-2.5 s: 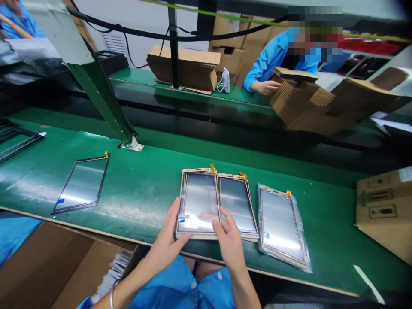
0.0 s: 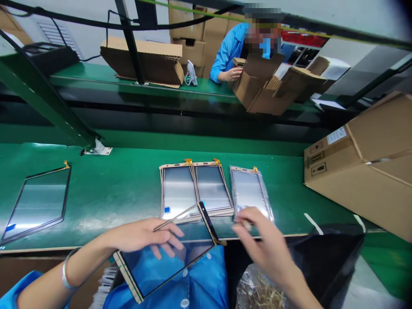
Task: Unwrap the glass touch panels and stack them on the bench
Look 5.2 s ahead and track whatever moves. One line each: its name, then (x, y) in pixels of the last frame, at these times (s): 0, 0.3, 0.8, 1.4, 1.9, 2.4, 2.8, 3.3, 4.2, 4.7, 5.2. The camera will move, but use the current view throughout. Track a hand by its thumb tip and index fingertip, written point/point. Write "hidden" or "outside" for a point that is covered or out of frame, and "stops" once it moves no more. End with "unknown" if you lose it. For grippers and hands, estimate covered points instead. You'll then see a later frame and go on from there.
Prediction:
glass touch panel: (166, 251) (170, 259) (171, 212) (180, 196) (183, 201) (187, 212) (177, 204) (136, 181) (100, 190) stops
left hand: (174, 234)/(184, 237) (177, 249)/(189, 251) (169, 197)/(176, 191) (170, 198)/(174, 181) (174, 207)/(180, 190) (177, 219)/(183, 199) (172, 214)/(173, 193) (129, 187)/(117, 174) (230, 204)/(235, 198) (228, 197)/(235, 194) (233, 191)/(233, 185)
right hand: (242, 229)/(240, 224) (208, 223)/(207, 228) unknown

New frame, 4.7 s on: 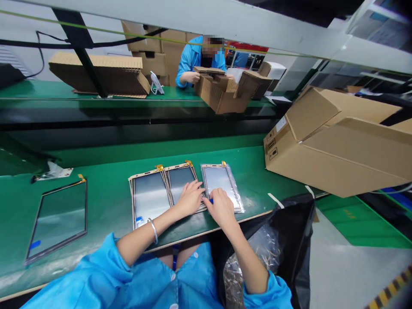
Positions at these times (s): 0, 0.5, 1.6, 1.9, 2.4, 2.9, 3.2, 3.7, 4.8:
glass touch panel: (221, 185) (221, 185) (219, 187) (219, 190) (201, 179) (185, 185) (186, 186) (180, 226) hidden
clear plastic film: hidden hidden hidden hidden hidden hidden (184, 187) (233, 172) (225, 222)
left hand: (199, 196)/(206, 192) (204, 189)/(204, 183) (209, 192)/(209, 181) (213, 190)/(208, 171) (197, 177)/(200, 168) (174, 176)/(184, 174) (180, 180)/(184, 175) (167, 227)/(174, 216) unknown
right hand: (206, 197)/(210, 198) (209, 188)/(208, 192) (197, 170)/(201, 167) (202, 162)/(205, 161) (198, 183)/(196, 184) (192, 217)/(178, 210) (189, 209)/(181, 210) (258, 178)/(258, 181) (283, 230)/(277, 231)

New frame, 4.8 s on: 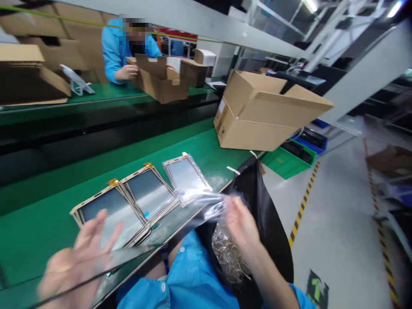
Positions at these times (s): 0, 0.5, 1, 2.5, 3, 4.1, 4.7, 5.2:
glass touch panel: hidden (104, 250) (103, 235) (108, 229) stops
glass touch panel: (187, 179) (187, 179) (187, 179) (185, 178) (187, 175) (148, 195) (153, 237) (148, 240)
clear plastic film: hidden hidden hidden hidden hidden (149, 195) (191, 153) (159, 206)

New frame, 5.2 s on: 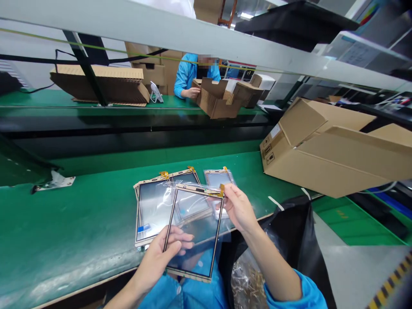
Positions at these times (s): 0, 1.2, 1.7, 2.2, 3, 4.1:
glass touch panel: (194, 232) (190, 225) (190, 234) (191, 243) (173, 263) (159, 268)
clear plastic film: (209, 206) (217, 236) (393, 294) hidden hidden hidden
left hand: (183, 238)/(182, 235) (185, 222)/(186, 229) unknown
right hand: (225, 186)/(224, 192) (251, 234)/(247, 236) (382, 283)/(363, 275) unknown

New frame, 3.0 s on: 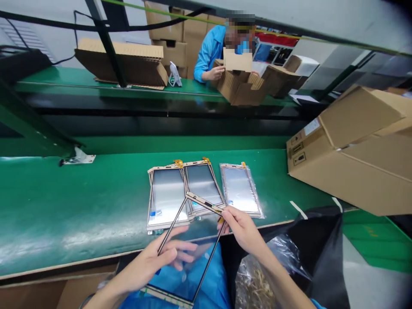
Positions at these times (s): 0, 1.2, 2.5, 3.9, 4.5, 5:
glass touch panel: (183, 253) (168, 255) (179, 203) (172, 201) (142, 184) (47, 219)
left hand: (178, 247)/(188, 227) (162, 243)/(179, 225) (171, 205)/(176, 189) (162, 212)/(162, 191) (145, 192)/(138, 176) unknown
right hand: (222, 210)/(221, 224) (322, 243)/(324, 248) (282, 272)/(278, 276) (212, 242)/(210, 241) (291, 299)/outside (257, 230)/(251, 230)

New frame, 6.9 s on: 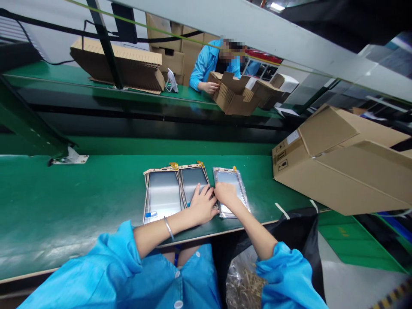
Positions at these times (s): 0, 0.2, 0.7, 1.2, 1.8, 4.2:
glass touch panel: (231, 191) (231, 190) (223, 200) (194, 190) (192, 189) (209, 226)
left hand: (221, 211)/(219, 197) (221, 211)/(220, 198) (201, 175)/(220, 183) (174, 178)/(188, 176) (174, 177)/(186, 175) (188, 213)/(188, 203)
right hand: (211, 192)/(215, 188) (222, 185)/(223, 189) (207, 198)/(202, 202) (202, 228)/(189, 216) (197, 223)/(187, 217) unknown

